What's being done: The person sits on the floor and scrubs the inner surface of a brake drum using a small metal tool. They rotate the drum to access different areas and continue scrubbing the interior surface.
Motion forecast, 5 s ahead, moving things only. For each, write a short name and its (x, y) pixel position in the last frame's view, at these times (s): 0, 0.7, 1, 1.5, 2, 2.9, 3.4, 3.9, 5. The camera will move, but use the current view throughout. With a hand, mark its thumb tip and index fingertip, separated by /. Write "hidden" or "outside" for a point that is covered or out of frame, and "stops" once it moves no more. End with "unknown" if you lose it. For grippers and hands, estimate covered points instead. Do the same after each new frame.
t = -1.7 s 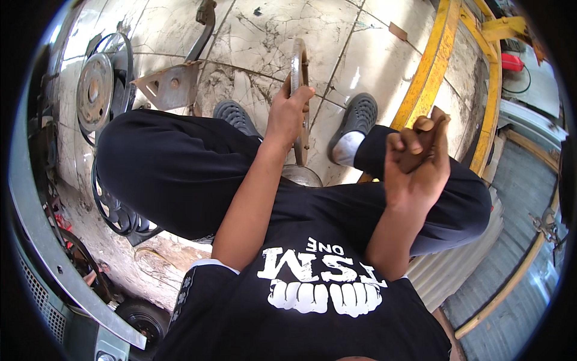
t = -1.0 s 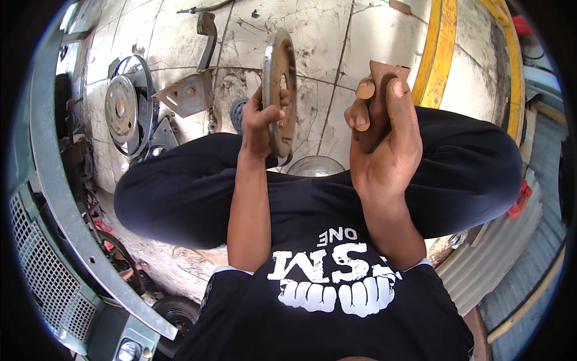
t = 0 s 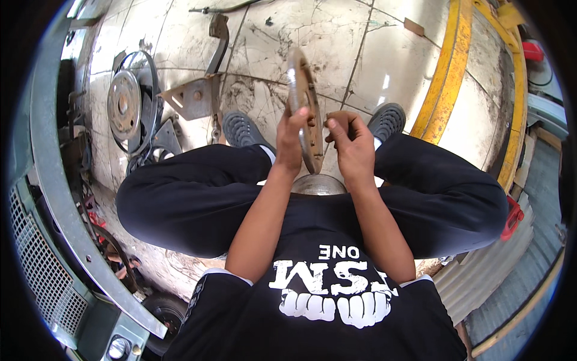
rusty round brake drum plate: (307, 110) (305, 116) (305, 117) (313, 120) (311, 121) (306, 123) (305, 123) (305, 122) (307, 116)
small brown piece of sandpaper: (341, 132) (330, 161) (331, 169) (333, 176) (334, 175) (332, 176) (330, 171) (330, 165) (327, 155)
left hand: (298, 107)/(310, 100) (306, 123)/(302, 108) (314, 130)/(301, 107) (326, 136)/(307, 104) (323, 138)/(307, 109) (313, 139)/(303, 116) (311, 139)/(304, 116) (307, 142)/(308, 123) (313, 131)/(308, 109)
right hand: (331, 120)/(331, 115) (318, 143)/(322, 145) (322, 144)/(324, 151) (325, 152)/(326, 157) (327, 147)/(326, 151) (323, 148)/(325, 153) (321, 145)/(324, 149) (320, 150)/(323, 155) (324, 148)/(323, 148)

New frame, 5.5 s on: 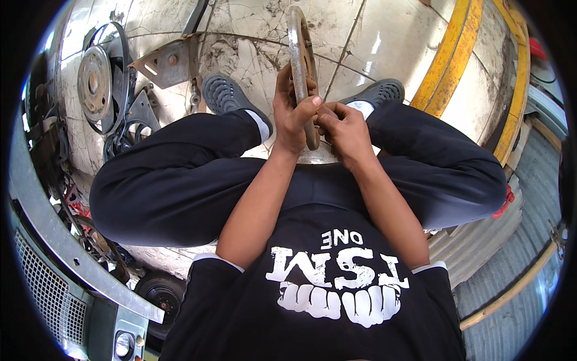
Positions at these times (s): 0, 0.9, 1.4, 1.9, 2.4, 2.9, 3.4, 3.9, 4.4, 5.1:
rusty round brake drum plate: (304, 78) (302, 77) (310, 77) (317, 78) (320, 78) (315, 77) (313, 77) (306, 75) (303, 70) (296, 69)
small brown piece of sandpaper: (325, 129) (334, 139) (331, 143) (333, 140) (334, 148) (332, 147) (329, 141) (338, 126) (361, 121) (330, 102)
left hand: (315, 99)/(298, 64) (317, 93)/(298, 61) (331, 103)/(304, 58) (334, 108)/(307, 60) (335, 112)/(310, 63) (332, 109)/(308, 62) (331, 109)/(308, 63) (318, 95)/(309, 69) (307, 78)/(306, 61) (289, 75)/(301, 69)
right hand: (318, 117)/(316, 116) (327, 112)/(325, 111) (323, 111)/(326, 114) (325, 111)/(327, 115) (326, 112)/(328, 119) (325, 115)/(327, 120) (321, 113)/(324, 116) (339, 95)/(337, 96) (373, 93)/(366, 92) (323, 103)/(330, 92)

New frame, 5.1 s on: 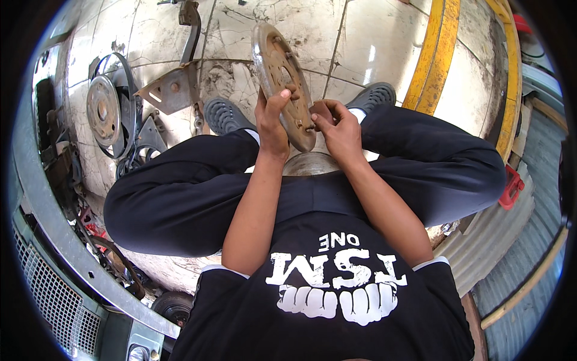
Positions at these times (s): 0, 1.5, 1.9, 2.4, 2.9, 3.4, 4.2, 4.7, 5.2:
rusty round brake drum plate: (284, 87) (273, 90) (263, 94) (260, 95) (262, 98) (262, 98) (265, 96) (258, 95) (256, 98)
small brown piece of sandpaper: (322, 114) hidden hidden hidden hidden hidden hidden (296, 127) (292, 123)
left hand: (277, 93)/(290, 85) (263, 100)/(274, 87) (242, 100)/(262, 86) (238, 98)/(257, 86) (239, 101)/(255, 86) (236, 101)/(252, 85) (246, 98)/(261, 84) (230, 86)/(248, 77) (228, 91)/(245, 80)
right hand: (315, 115)/(321, 104) (291, 96)/(288, 95) (284, 100)/(290, 92) (283, 109)/(292, 100) (278, 112)/(291, 101) (275, 112)/(291, 105) (282, 115)/(296, 104) (281, 120)/(296, 104) (286, 104)/(289, 105)

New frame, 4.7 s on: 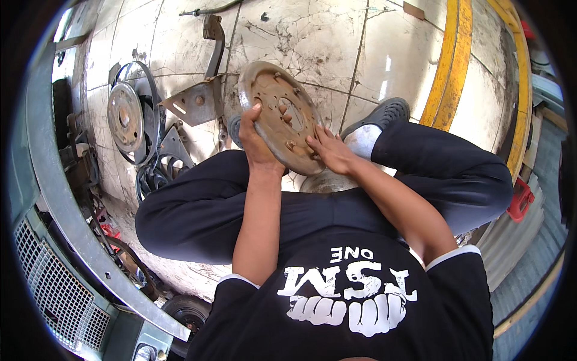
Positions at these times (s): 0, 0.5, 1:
small brown piece of sandpaper: (317, 144) (314, 141) (293, 123)
left hand: (257, 108)/(273, 98) (255, 111)/(271, 100) (248, 117)/(267, 101)
right hand: (304, 138)/(317, 122) (309, 124)/(311, 123) (295, 130)/(293, 114)

